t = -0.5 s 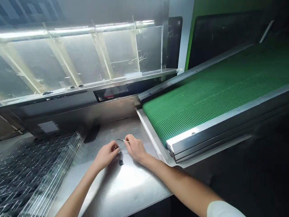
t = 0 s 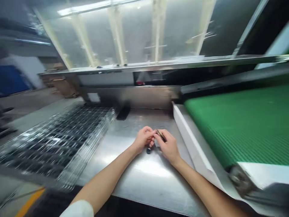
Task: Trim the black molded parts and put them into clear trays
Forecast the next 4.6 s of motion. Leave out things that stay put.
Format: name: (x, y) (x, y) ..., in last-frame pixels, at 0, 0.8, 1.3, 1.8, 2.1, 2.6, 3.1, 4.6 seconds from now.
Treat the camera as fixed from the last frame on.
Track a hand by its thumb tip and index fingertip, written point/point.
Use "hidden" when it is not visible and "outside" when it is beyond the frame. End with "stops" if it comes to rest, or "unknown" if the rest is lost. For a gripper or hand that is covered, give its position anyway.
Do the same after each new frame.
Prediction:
small metal trimming knife: (162, 136) (159, 132) (161, 132) (154, 136) (154, 136) (154, 135) (154, 135) (157, 137)
small black molded part: (148, 136) (154, 135) (154, 133) (150, 129) (150, 129) (149, 130) (150, 130) (142, 126)
left hand: (157, 132)/(151, 132) (153, 135)/(156, 132) (154, 133)/(155, 130) (149, 128)/(152, 127) (150, 129)/(152, 127) (149, 129)/(151, 127) (150, 129)/(151, 127) (142, 124)/(144, 124)

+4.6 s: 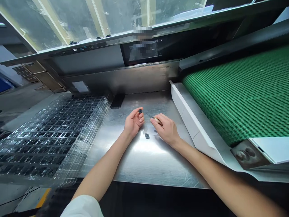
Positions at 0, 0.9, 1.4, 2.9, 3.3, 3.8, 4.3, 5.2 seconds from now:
small metal trimming knife: (158, 121) (161, 117) (163, 117) (162, 118) (162, 119) (166, 116) (163, 116) (154, 119)
small black molded part: (147, 136) (152, 118) (153, 119) (149, 118) (152, 116) (156, 115) (153, 118) (150, 115)
left hand: (140, 108)/(142, 109) (151, 115)/(149, 117) (154, 116)/(153, 119) (151, 115)/(154, 115) (152, 116)/(153, 116) (154, 117)/(158, 112) (150, 114)/(160, 113) (150, 114)/(153, 112)
right hand: (152, 119)/(153, 123) (153, 116)/(151, 117) (154, 115)/(153, 116) (153, 117)/(154, 111) (152, 117)/(153, 119) (154, 113)/(157, 115) (153, 118)/(156, 119) (154, 117)/(153, 122)

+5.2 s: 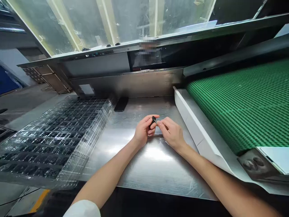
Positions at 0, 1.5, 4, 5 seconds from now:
small metal trimming knife: (158, 124) (158, 123) hidden (152, 131)
left hand: (155, 119)/(158, 117) (154, 119)/(157, 118) outside/(6, 137) (152, 115)/(151, 111)
right hand: (158, 122)/(157, 127) (158, 122)/(159, 129) (151, 134)/(154, 133) (155, 128)/(154, 127)

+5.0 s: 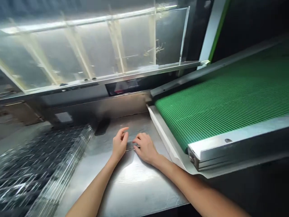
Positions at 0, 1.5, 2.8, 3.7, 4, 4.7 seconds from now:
left hand: (128, 133)/(128, 130) (135, 142)/(136, 140) stops
right hand: (134, 146)/(133, 144) (132, 150)/(134, 147) stops

